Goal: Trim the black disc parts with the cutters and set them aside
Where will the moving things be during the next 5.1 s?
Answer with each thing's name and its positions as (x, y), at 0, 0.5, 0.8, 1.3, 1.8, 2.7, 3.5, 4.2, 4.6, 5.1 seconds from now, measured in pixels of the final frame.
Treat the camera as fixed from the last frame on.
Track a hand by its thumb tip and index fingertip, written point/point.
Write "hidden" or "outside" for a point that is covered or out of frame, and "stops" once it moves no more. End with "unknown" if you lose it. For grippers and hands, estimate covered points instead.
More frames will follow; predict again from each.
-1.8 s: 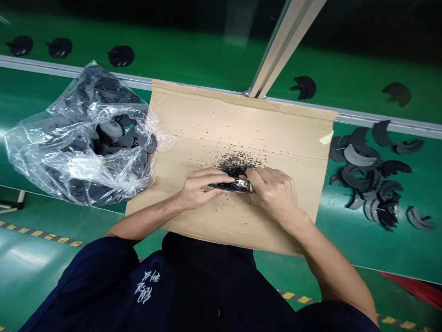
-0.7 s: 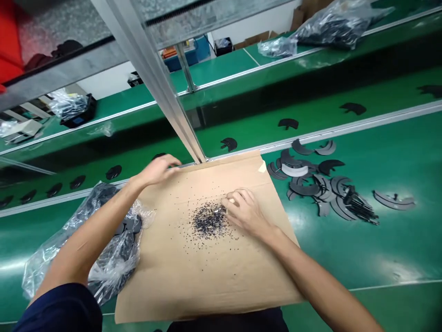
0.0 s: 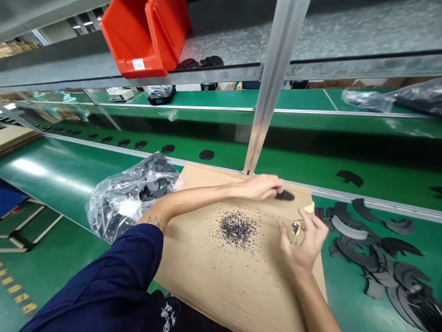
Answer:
cream-handled cutters: (298, 231) (270, 231) (269, 231) (264, 215) (258, 193) (270, 204) (236, 206) (241, 216) (246, 216) (234, 221)
black layered disc assembly: (207, 155) (207, 155) (207, 155) (204, 154) (227, 194) (235, 199) (218, 207) (216, 205) (218, 212) (212, 203)
black crescent part: (285, 196) (255, 226) (254, 227) hidden hidden hidden hidden hidden hidden (264, 204)
left hand: (273, 190)/(277, 195) (172, 188)/(171, 189) (159, 186)/(162, 181) (200, 154)/(200, 151) (213, 185)/(211, 185) (218, 207)/(230, 172) (220, 220)/(222, 206) (220, 213)/(223, 201) (220, 222)/(223, 208) (215, 210)/(217, 197)
right hand: (281, 221)/(293, 207) (255, 224)/(257, 223) (255, 223)/(258, 223) unknown

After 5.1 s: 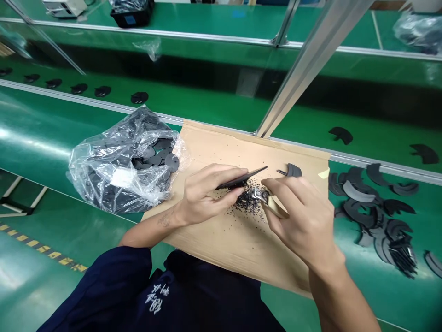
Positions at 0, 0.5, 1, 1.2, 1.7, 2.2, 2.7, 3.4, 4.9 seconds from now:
cream-handled cutters: (265, 198) (265, 198) (265, 200) (262, 210) (283, 207) (293, 185) (305, 175) (258, 198) (271, 206)
black layered disc assembly: (240, 179) (246, 185) (249, 187) (248, 181) (205, 107) (210, 109) (193, 110) stops
black crescent part: (293, 171) (293, 171) (293, 171) (293, 171) (293, 171) (297, 173) (298, 169) (264, 183) (247, 188)
small black disc: hidden hidden hidden hidden hidden hidden (168, 155) (234, 183) (234, 187)
left hand: (244, 187)/(250, 172) (246, 197)/(253, 179) (246, 200)/(251, 184) (240, 190)/(246, 172) (205, 111)/(204, 107) (203, 125)/(207, 119) (167, 162)/(171, 154) (229, 180)/(229, 181) (240, 183)/(241, 181)
right hand: (272, 191)/(260, 183) (272, 189)/(262, 186) (281, 189)/(272, 198) (269, 200)/(261, 202) (280, 205)/(276, 202) (296, 191)/(288, 179) (297, 174)/(297, 172) (263, 195)/(253, 195) (256, 197)/(255, 190)

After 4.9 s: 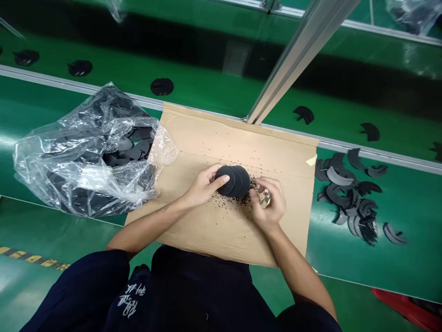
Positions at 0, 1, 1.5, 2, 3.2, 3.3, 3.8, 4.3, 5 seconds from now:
cream-handled cutters: (264, 197) (260, 193) (262, 191) (259, 194) (256, 203) (255, 204) (257, 204) (261, 201) (260, 197)
black crescent part: (240, 182) (245, 186) (247, 184) (244, 187) (239, 198) (238, 198) (236, 198) (237, 208) (236, 192)
small black disc: (225, 180) (229, 183) (230, 184) (228, 184) (226, 195) (225, 195) (223, 196) (224, 208) (224, 191)
left hand: (232, 176)/(232, 172) (235, 180)/(231, 176) (236, 183)/(234, 173) (233, 182)/(231, 173) (239, 201)/(245, 187) (239, 201)/(245, 189) (240, 206)/(245, 190) (237, 207)/(239, 203) (236, 197)/(241, 186)
right hand: (249, 188)/(247, 181) (242, 187)/(246, 189) (243, 186)/(249, 189) (241, 188)/(248, 193) (241, 198)/(239, 195) (241, 198)/(239, 196) (238, 198)/(239, 197) (243, 205)/(241, 195) (248, 193)/(246, 190)

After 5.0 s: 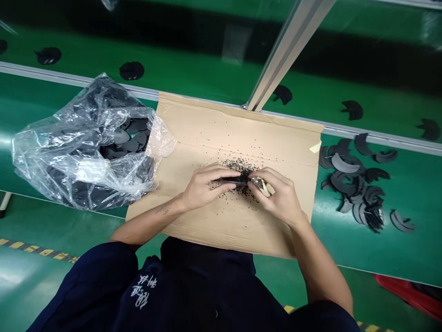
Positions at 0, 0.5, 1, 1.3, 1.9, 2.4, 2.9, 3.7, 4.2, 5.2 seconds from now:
cream-handled cutters: (261, 185) (251, 185) (251, 178) (270, 182) (259, 183) (244, 186) (241, 188) (286, 175) (296, 171) (287, 169)
black crescent part: (236, 181) (233, 185) (233, 183) (230, 174) (229, 181) (226, 186) (225, 189) (202, 85) (185, 76) (185, 76)
small black disc: (224, 181) (223, 185) (222, 184) (217, 173) (217, 179) (214, 184) (214, 187) (196, 86) (180, 77) (180, 77)
black crescent part: (282, 94) (282, 94) (282, 94) (282, 94) (282, 94) (282, 94) (282, 94) (282, 94) (262, 125) (226, 178)
left hand: (237, 186)/(242, 175) (237, 190)/(243, 177) (238, 186)/(243, 177) (228, 173)/(224, 162) (231, 184)/(231, 173) (229, 188)/(231, 180) (227, 192)/(230, 180) (203, 87)/(207, 82) unknown
right hand: (249, 182)/(247, 179) (255, 181)/(247, 179) (256, 175)/(251, 178) (256, 187)/(260, 168) (256, 182)/(249, 169) (246, 183)/(240, 177) (248, 180)/(240, 182) (274, 169)/(272, 167) (279, 168)/(282, 162) (253, 165)/(232, 160)

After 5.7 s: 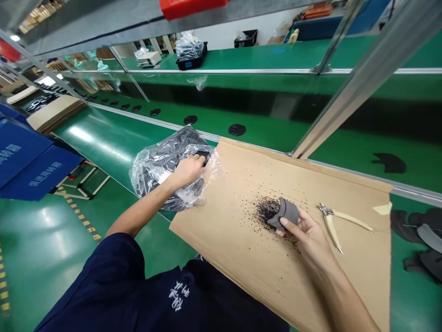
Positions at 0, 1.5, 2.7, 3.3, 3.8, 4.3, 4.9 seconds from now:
cream-handled cutters: (333, 219) (333, 219) (333, 219) (333, 219) (333, 219) (327, 222) (281, 224)
black crescent part: (285, 214) (278, 220) (271, 227) (269, 229) (266, 225) (257, 212) (256, 214)
small black disc: (202, 160) (261, 213) (260, 222) (255, 228) (254, 222) (247, 210) (247, 212)
left hand: (207, 171)/(205, 168) (273, 220)/(273, 207) (270, 229)/(276, 222) (266, 222)/(271, 226) (264, 219)/(272, 221) (264, 218)/(268, 211) (261, 221)/(267, 213)
right hand: (278, 216)/(277, 203) (271, 219)/(275, 221) (272, 229)/(267, 224) (264, 231)/(264, 227) (270, 224)/(269, 222) (325, 230)/(337, 218) (280, 242)/(281, 214)

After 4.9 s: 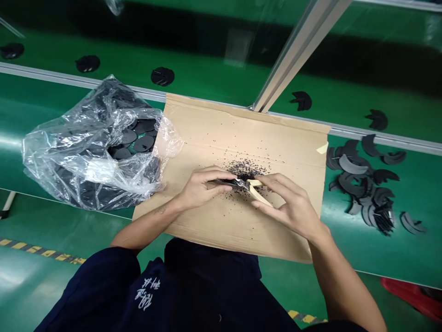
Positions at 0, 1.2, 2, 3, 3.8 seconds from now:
cream-handled cutters: (253, 188) (267, 203) (254, 189) (311, 168) (324, 176)
black crescent part: (227, 182) (234, 182) (233, 188) (212, 84) (208, 85)
small black disc: (217, 182) (224, 180) (220, 185) (204, 80) (204, 85)
black crescent part: (302, 101) (302, 101) (302, 101) (302, 101) (310, 68)
left hand: (233, 187)/(238, 178) (225, 180)/(237, 175) (228, 187)/(235, 181) (212, 84)/(212, 79) (270, 82)/(261, 85)
right hand: (253, 202)/(252, 175) (255, 213)/(256, 184) (254, 196)/(255, 177) (296, 173)/(305, 158) (316, 175)/(316, 166)

